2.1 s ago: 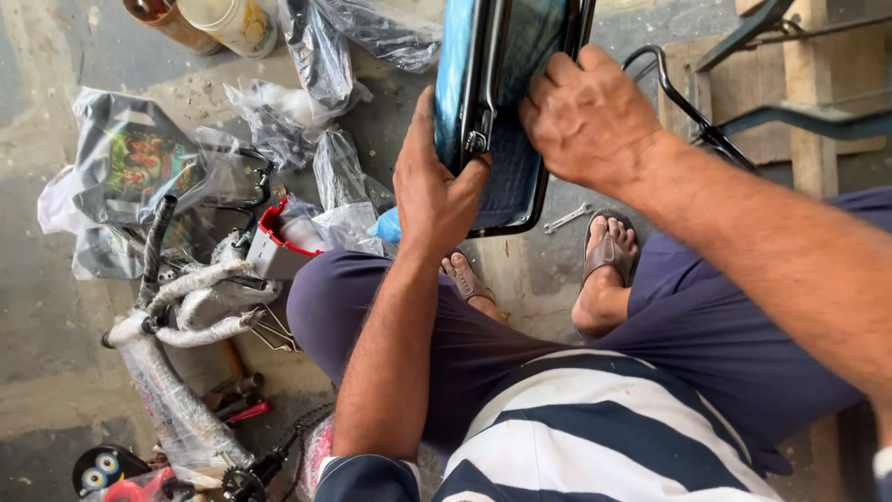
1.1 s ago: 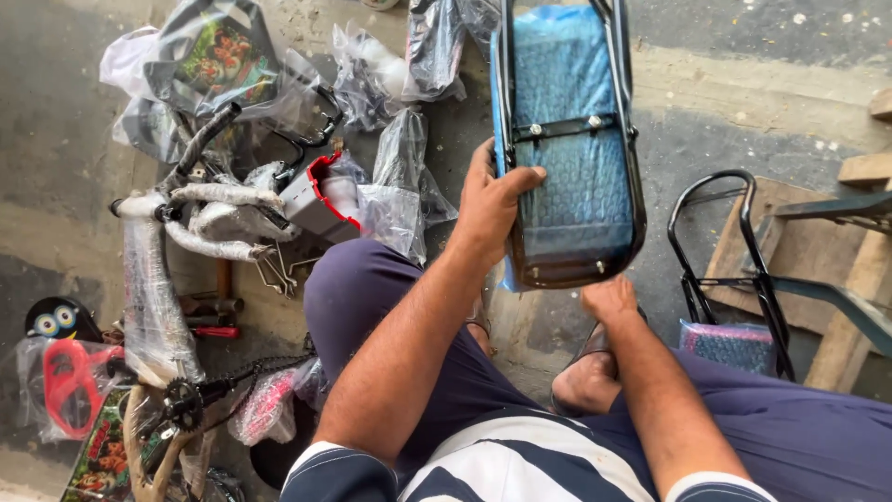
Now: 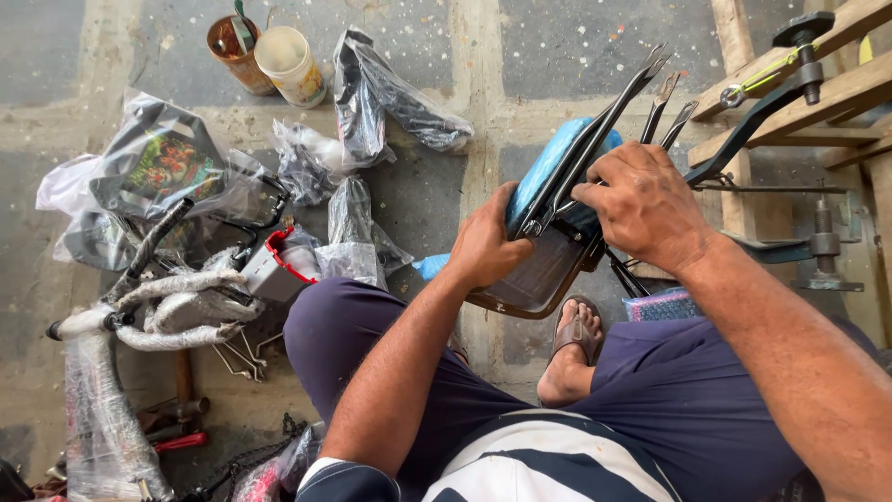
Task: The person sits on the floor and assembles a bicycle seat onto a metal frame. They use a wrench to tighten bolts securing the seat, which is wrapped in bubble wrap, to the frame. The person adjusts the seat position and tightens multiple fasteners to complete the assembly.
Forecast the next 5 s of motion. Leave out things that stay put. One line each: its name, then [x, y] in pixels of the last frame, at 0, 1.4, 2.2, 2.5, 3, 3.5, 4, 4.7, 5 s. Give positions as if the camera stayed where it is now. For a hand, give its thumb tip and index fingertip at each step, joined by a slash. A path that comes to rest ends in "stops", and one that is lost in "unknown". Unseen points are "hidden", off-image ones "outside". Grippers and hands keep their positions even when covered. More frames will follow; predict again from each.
blue bubble-wrapped seat on black metal rack: [549, 213] [556, 203] [554, 200] [558, 201] [555, 202] stops
small silver wrench: hidden [544, 255] [551, 240] [568, 232] [571, 216] [540, 269] [549, 249] [564, 215] [570, 213]
left hand: [527, 244]/[516, 179] [523, 237]/[509, 174] [520, 238]/[508, 171] [518, 241]/[509, 181] [519, 238]/[509, 175] [518, 232]/[499, 168] [518, 237]/[506, 174] stops
right hand: [597, 196]/[579, 195] [554, 241]/[549, 245] [544, 233]/[541, 239] [576, 236]/[574, 235] [591, 210]/[581, 206] [547, 260]/[545, 262] [588, 183]/[569, 186] [573, 220]/[568, 212] [586, 193]/[573, 193]

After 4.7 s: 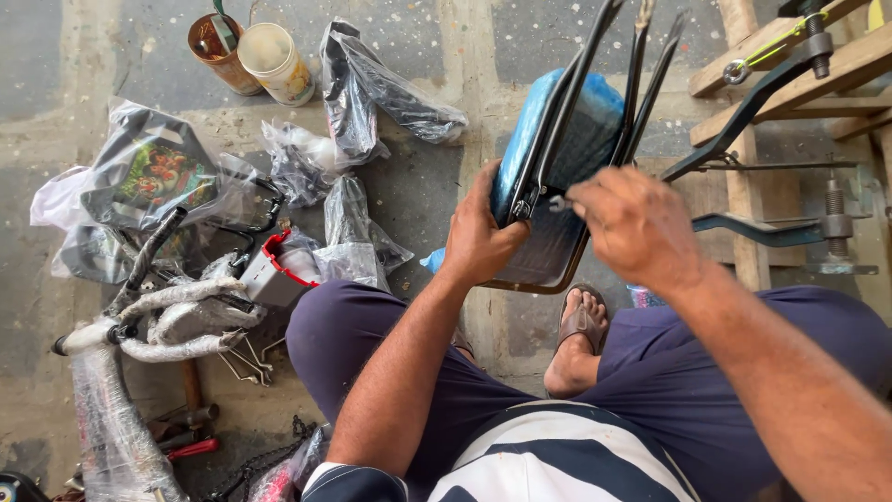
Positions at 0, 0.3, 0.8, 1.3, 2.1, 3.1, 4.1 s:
blue bubble-wrapped seat on black metal rack: [555, 179] [558, 182] [557, 180] [565, 173] [556, 163] [418, 302] [441, 323]
small silver wrench: [569, 204] [575, 201] [586, 197] [566, 201] [621, 192] [569, 356] [503, 292]
left hand: [520, 226]/[499, 162] [522, 227]/[506, 160] [521, 228]/[500, 160] [529, 230]/[506, 160] [516, 206]/[500, 120] [363, 296]/[341, 272] [436, 296]/[415, 278]
right hand: [579, 209]/[573, 201] [591, 179]/[578, 180] [573, 213]/[582, 197] [571, 203]/[569, 207] [595, 188]/[596, 187] [523, 336]/[534, 320] [516, 292]/[508, 280]

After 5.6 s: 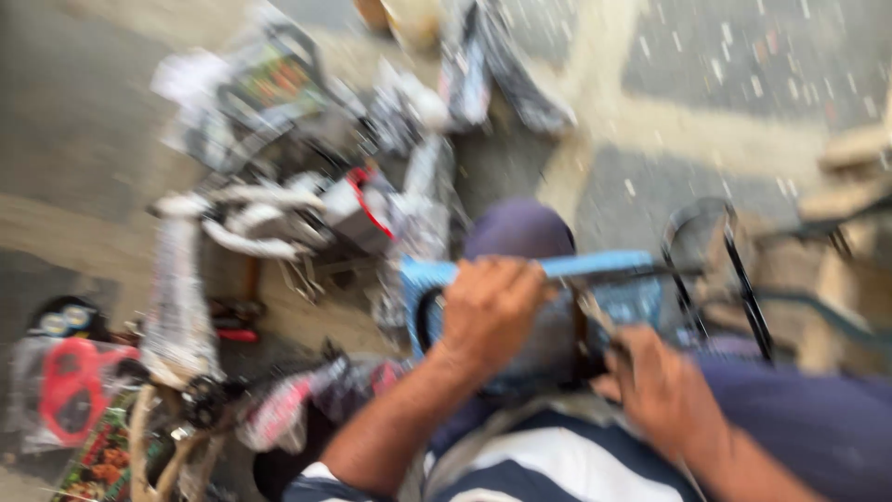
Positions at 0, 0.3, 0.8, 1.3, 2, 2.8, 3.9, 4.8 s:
blue bubble-wrapped seat on black metal rack: [541, 321] [535, 318] [546, 320] [544, 323] [546, 325] [540, 306] stops
small silver wrench: [602, 319] [576, 317] [612, 305] [596, 326] [613, 319] [593, 325] [579, 328] hidden
left hand: [554, 295]/[538, 275] [552, 287]/[533, 283] [549, 288]/[532, 273] [550, 293]/[535, 269] [549, 292]/[534, 268] [537, 273]/[520, 248] [544, 278]/[528, 251] [550, 274]/[537, 253]
right hand: [601, 371]/[617, 338] [577, 375]/[546, 352] [638, 303]/[635, 315] [597, 387]/[600, 352] [642, 324]/[642, 340] [633, 324]/[613, 307] [578, 341]/[595, 332] [592, 349]/[608, 321]

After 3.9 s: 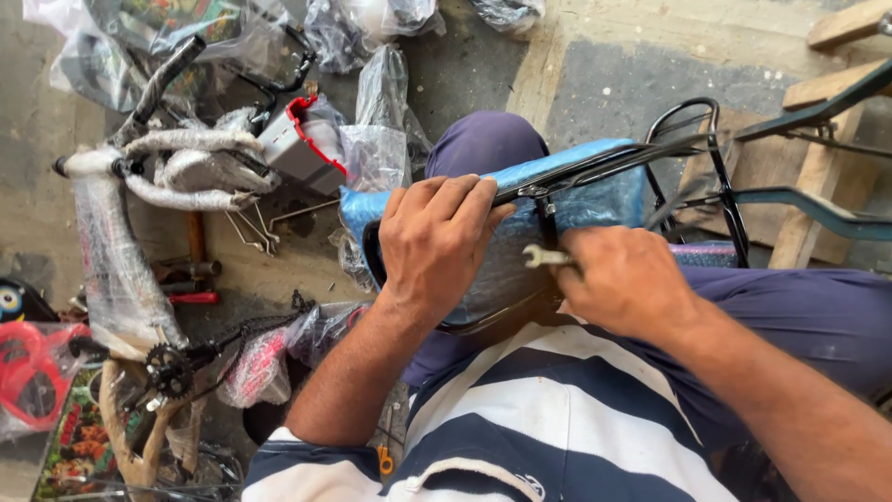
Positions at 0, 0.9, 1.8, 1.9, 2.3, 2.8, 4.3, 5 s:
small silver wrench: [555, 258] hidden [565, 257] [578, 266] [572, 263] [581, 264] hidden [584, 275]
left hand: [511, 209]/[489, 179] [517, 204]/[501, 180] [516, 209]/[497, 181] [514, 215]/[497, 184] [514, 210]/[493, 186] [516, 211]/[495, 183] [517, 217]/[501, 188] [519, 223]/[503, 193]
right hand: [555, 272]/[573, 260] [569, 279]/[584, 247] [570, 301]/[596, 257] [586, 278]/[588, 256] [591, 260]/[583, 256] [596, 266]/[587, 254] [591, 268]/[587, 259] [603, 271]/[596, 260]

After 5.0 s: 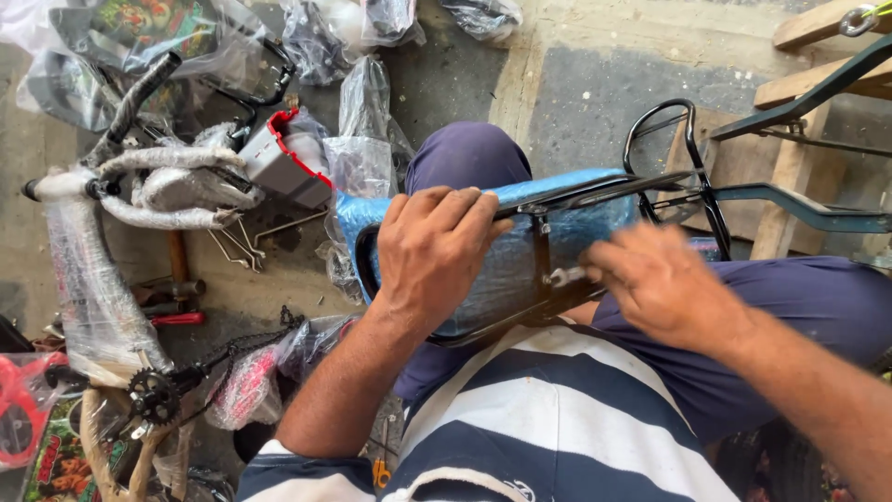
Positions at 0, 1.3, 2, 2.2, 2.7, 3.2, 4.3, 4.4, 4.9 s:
left hand: [508, 225]/[490, 196] [511, 226]/[495, 199] [511, 223]/[494, 195] [511, 228]/[494, 199] [510, 227]/[496, 199] [510, 229]/[500, 198] [523, 230]/[512, 203] stops
right hand: [593, 269]/[585, 260] [606, 272]/[596, 261] [583, 272]/[585, 263] [601, 276]/[593, 263] [590, 278]/[588, 269] [582, 298]/[580, 270] [577, 289]/[580, 274] [571, 283]/[578, 276] [600, 280]/[597, 267]

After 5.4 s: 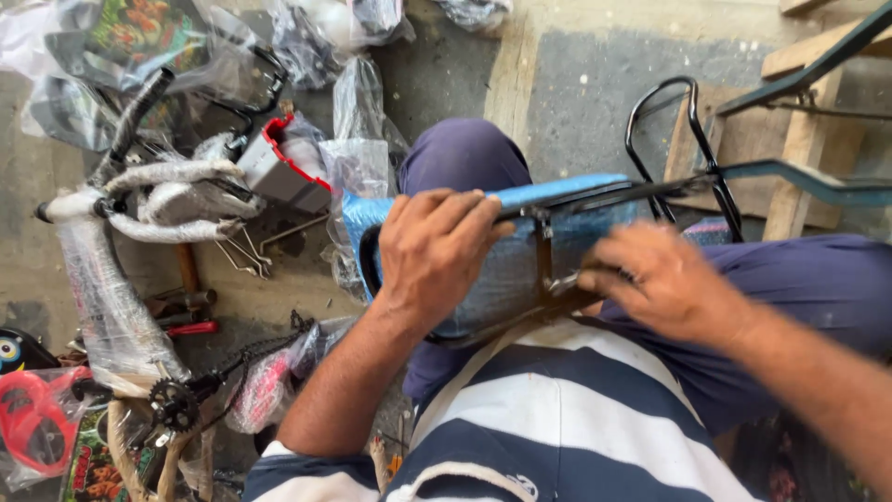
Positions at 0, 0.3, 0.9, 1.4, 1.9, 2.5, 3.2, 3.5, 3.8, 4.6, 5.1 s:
blue bubble-wrapped seat on black metal rack: [506, 258] [502, 252] [507, 256] [508, 255] [508, 255] [507, 259] [505, 263] [507, 259] [508, 256] [504, 264] [486, 222]
small silver wrench: [571, 280] [553, 274] [572, 272] [571, 221] [576, 220] [574, 223] [576, 229] [576, 248] [576, 221] [573, 248] [729, 172]
left hand: [511, 226]/[494, 199] [508, 219]/[495, 192] [507, 221]/[492, 196] [504, 219]/[488, 193] [503, 221]/[485, 197] [504, 222]/[487, 198] [505, 227]/[489, 202] [503, 226]/[486, 199] [503, 221]/[485, 197] [505, 228]/[487, 200] [414, 212]/[391, 190]
right hand: [584, 277]/[592, 265] [582, 271]/[588, 258] [582, 266]/[594, 259] [586, 223]/[593, 222] [600, 217]/[603, 212] [593, 222]/[599, 219] [600, 226]/[604, 223] [596, 264]/[585, 270] [603, 223]/[609, 223] [592, 258]/[591, 274] [686, 176]/[688, 197]

